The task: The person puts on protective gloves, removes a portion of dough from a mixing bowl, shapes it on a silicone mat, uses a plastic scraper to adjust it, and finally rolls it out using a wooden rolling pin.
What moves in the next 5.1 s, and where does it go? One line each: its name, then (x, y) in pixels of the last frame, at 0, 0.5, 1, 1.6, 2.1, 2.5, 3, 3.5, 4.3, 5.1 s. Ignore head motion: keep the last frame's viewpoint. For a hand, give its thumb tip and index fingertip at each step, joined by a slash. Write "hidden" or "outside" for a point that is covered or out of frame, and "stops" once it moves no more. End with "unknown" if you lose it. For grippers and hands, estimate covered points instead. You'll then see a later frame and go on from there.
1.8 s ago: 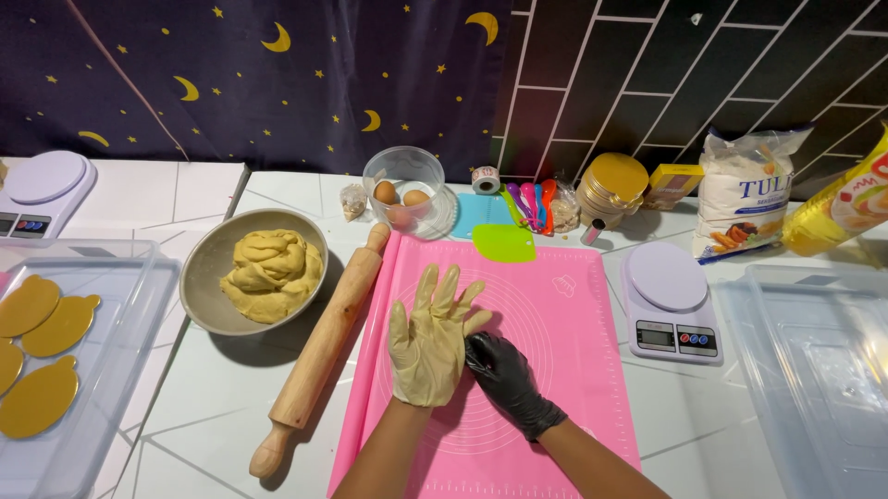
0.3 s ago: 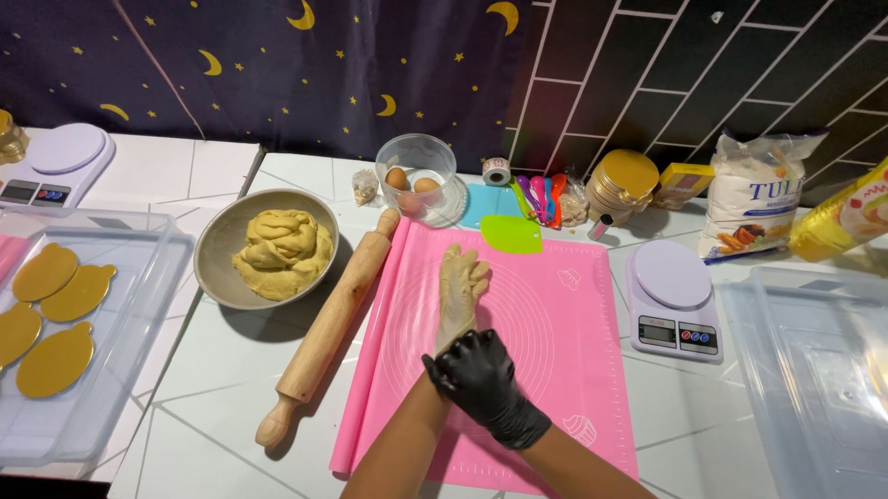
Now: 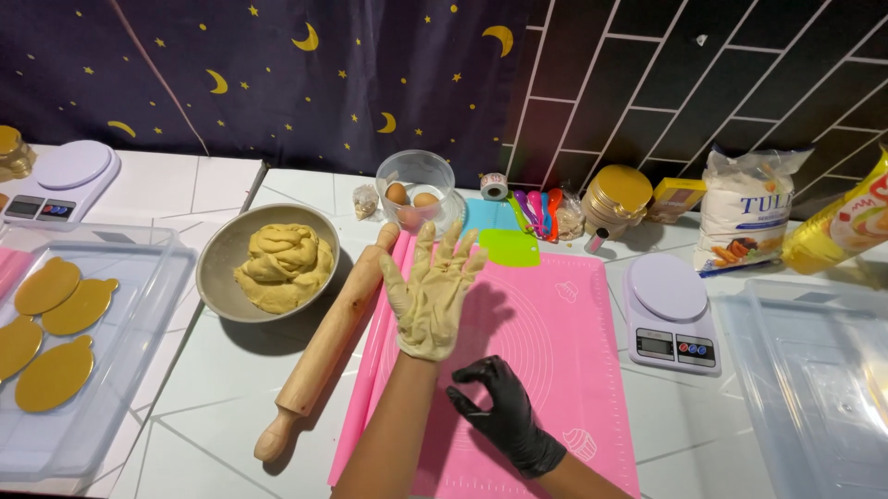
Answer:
left hand: (381, 254)/(430, 221) (409, 248)/(436, 209) (401, 239)/(448, 203) (498, 243)/(488, 218) (509, 287)/(499, 256) (531, 305)/(523, 279) (433, 242)/(494, 203) (472, 258)/(545, 220) (522, 274)/(569, 252) (465, 243)/(522, 211)
right hand: (448, 387)/(457, 376) (470, 351)/(475, 342) (454, 370)/(465, 374) (453, 360)/(463, 342) (459, 355)/(460, 356) (460, 352)/(463, 352) (476, 338)/(481, 318) (507, 316)/(508, 295) (534, 300)/(531, 290) (528, 296)/(534, 283)

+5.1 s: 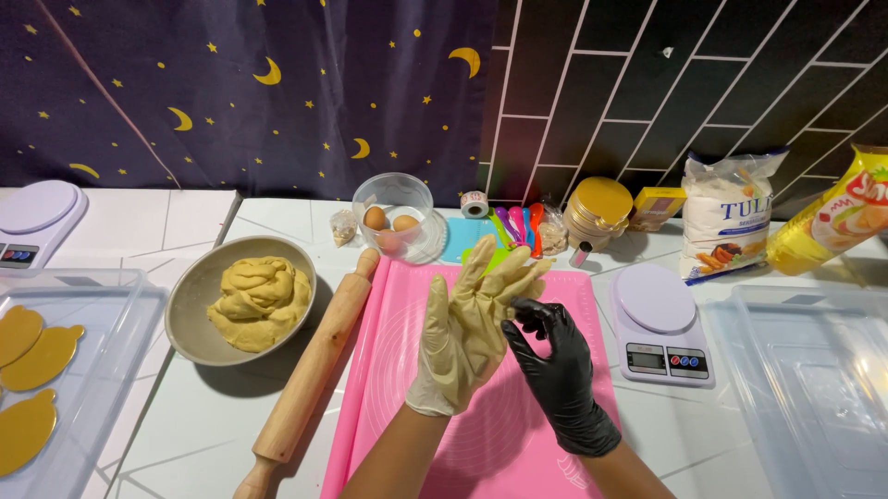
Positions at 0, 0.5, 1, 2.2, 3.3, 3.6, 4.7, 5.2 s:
left hand: (437, 277)/(495, 239) (475, 299)/(511, 249) (422, 274)/(473, 231) (453, 291)/(511, 249) (415, 279)/(479, 240) (388, 276)/(435, 246) (439, 265)/(446, 283) (356, 270)/(359, 297)
right hand: (511, 322)/(516, 308) (528, 312)/(529, 298) (518, 317)/(519, 304) (482, 353)/(482, 333) (453, 377)/(459, 355) (435, 396)/(441, 378) (494, 382)/(513, 401) (536, 369)/(561, 392)

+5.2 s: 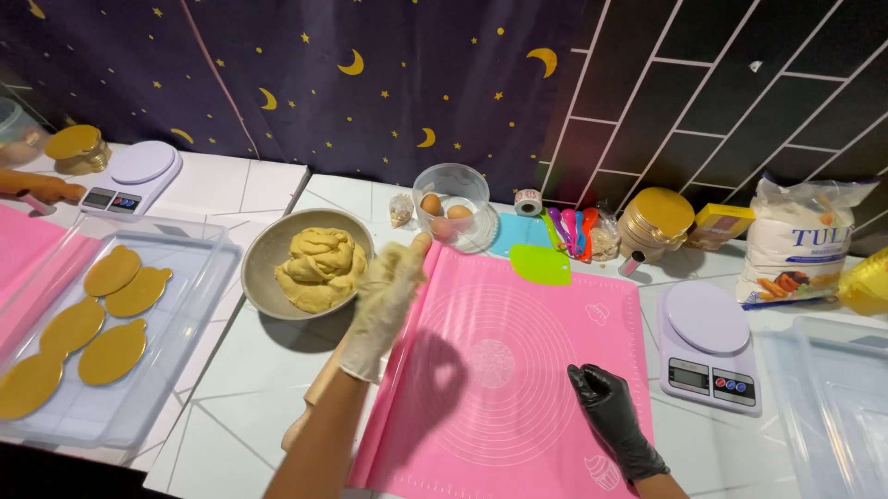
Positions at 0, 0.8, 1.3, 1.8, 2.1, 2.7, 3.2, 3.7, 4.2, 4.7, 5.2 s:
grey mixing bowl: (308, 265) (308, 265) (308, 265) (308, 265) (308, 265) (308, 265) (318, 274) (319, 272) (320, 259) (424, 317) (462, 304)
lump of yellow dough: (320, 268) (320, 261) (321, 264) (329, 260) (330, 263) (330, 267) (331, 273) (331, 273) (333, 259) (431, 310) (454, 300)
left hand: (417, 250)/(416, 275) (327, 224)/(306, 238) (341, 267)/(331, 228) (329, 246)/(330, 243) (347, 267)/(338, 230) (336, 267)/(331, 241) (306, 234)/(301, 237) (289, 257)/(285, 256) (286, 253)/(287, 238) (383, 298)/(383, 253) (431, 307)/(430, 271)
right hand: (571, 371)/(595, 397) (567, 369)/(588, 394) (566, 367)/(585, 394) (566, 367)/(586, 392) (564, 367)/(580, 395) (559, 366)/(575, 392) (487, 323)/(482, 331) (383, 276)/(387, 272) (394, 263)/(396, 249) (471, 276)/(479, 246) (451, 329)/(439, 257)

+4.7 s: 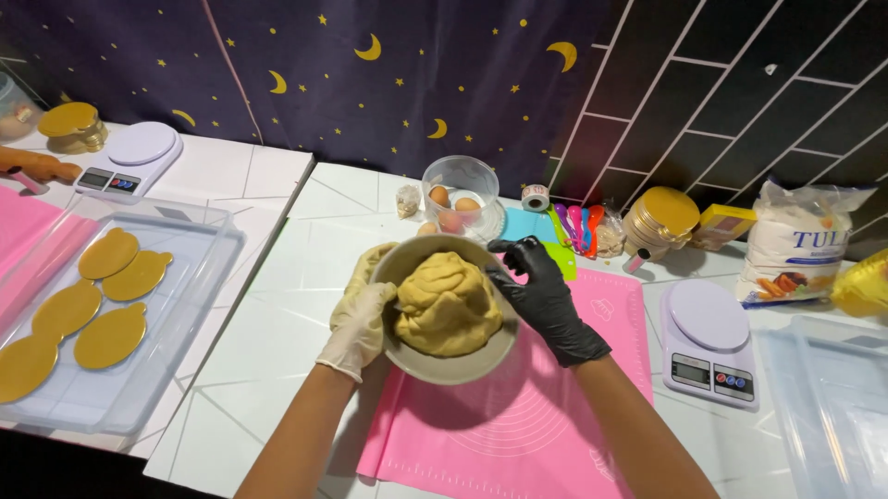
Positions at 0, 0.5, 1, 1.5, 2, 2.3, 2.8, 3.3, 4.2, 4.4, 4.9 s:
grey mixing bowl: (444, 309) (481, 297) (478, 289) (464, 288) (326, 241) (324, 251) (338, 246) stops
lump of yellow dough: (445, 304) (466, 294) (478, 289) (539, 243) (569, 307) (550, 330) (544, 331) (557, 329) (562, 320) (541, 327) (523, 335)
left hand: (399, 289)/(399, 244) (446, 300)/(445, 264) (456, 281)/(449, 240) (421, 281)/(413, 243) (296, 283)/(284, 265) (286, 261)/(264, 250) (347, 247)/(326, 226) (544, 309)/(541, 278) (496, 234)/(476, 224) (470, 212)/(456, 244) (506, 329)/(482, 308)
right hand: (485, 270)/(494, 240) (462, 323)/(453, 251) (481, 284)/(494, 238) (579, 223)/(562, 208) (581, 317)/(566, 284) (585, 331)/(599, 277) (560, 326)/(572, 292) (590, 324)/(581, 314) (596, 320)/(599, 287) (594, 330)/(598, 303) (606, 348)/(611, 317)

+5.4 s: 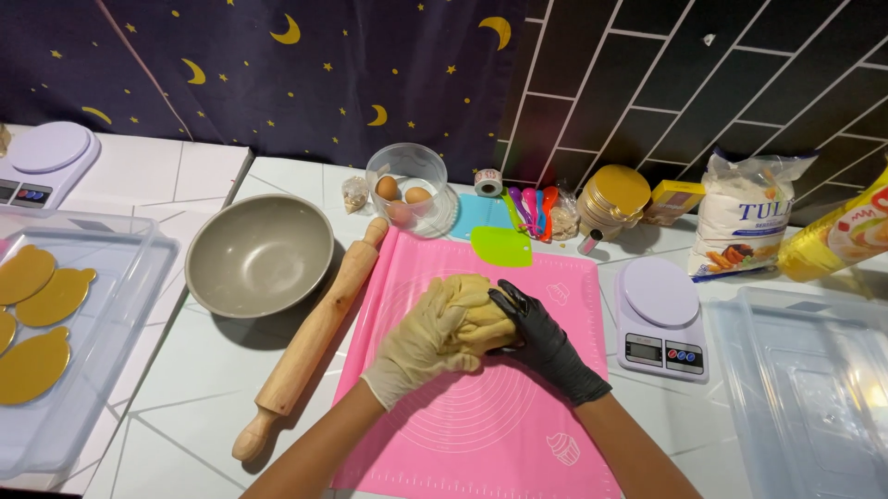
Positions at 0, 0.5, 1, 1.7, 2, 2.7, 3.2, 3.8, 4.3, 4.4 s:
lump of yellow dough: (476, 316) (482, 323) (489, 342) (514, 321) (586, 293) (543, 344) (509, 356) (507, 347) stops
pink silicone mat: (476, 360) (471, 383) (472, 392) (469, 374) (472, 363) stops
left hand: (487, 367)/(491, 288) (468, 287)/(466, 297) (482, 365)/(473, 303) (405, 246)/(391, 253) (435, 253)/(429, 232) (502, 345)/(490, 330) (468, 349)/(472, 325) (466, 277)/(471, 267) (479, 292)/(482, 276) (480, 291)/(481, 275)
right hand: (477, 359)/(487, 292) (498, 295)/(499, 286) (497, 382)/(512, 312) (554, 306)/(564, 276) (624, 306)/(625, 270) (578, 336)/(579, 310) (555, 322)/(548, 306) (533, 293)/(531, 287) (519, 291)/(537, 258) (519, 291)/(535, 263)

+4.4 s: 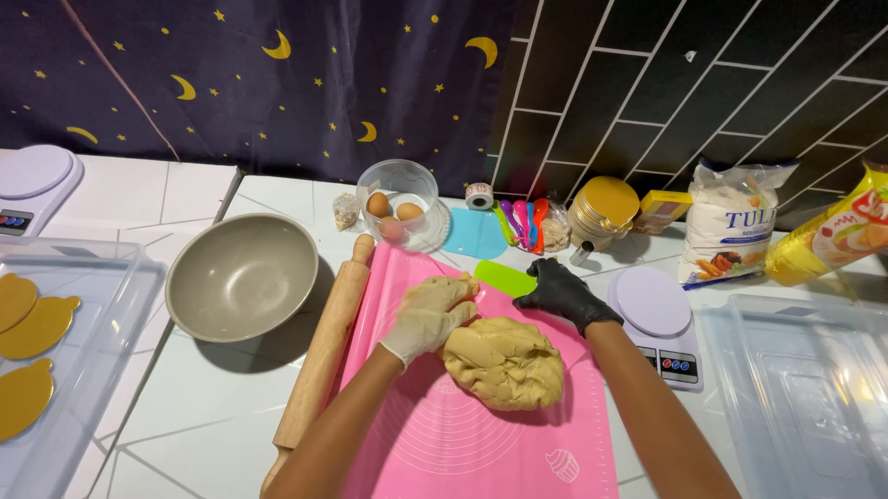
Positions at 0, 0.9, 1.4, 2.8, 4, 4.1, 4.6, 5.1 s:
green plastic scraper: (505, 280) (505, 292) (505, 293) (500, 290) (512, 295) (513, 297) (503, 293) (503, 293)
left hand: (474, 308)/(475, 291) (479, 321)/(475, 284) (475, 324)/(465, 298) (478, 324)/(470, 296) (486, 331)/(494, 284) (484, 331)/(491, 289) (483, 330)/(485, 289) (482, 328)/(483, 301)
right hand: (513, 305)/(528, 275) (519, 320)/(524, 282) (521, 319)/(531, 297) (524, 300)/(529, 271) (539, 307)/(543, 318) (537, 312)/(537, 317) (530, 312)/(526, 312) (518, 337)/(526, 291)

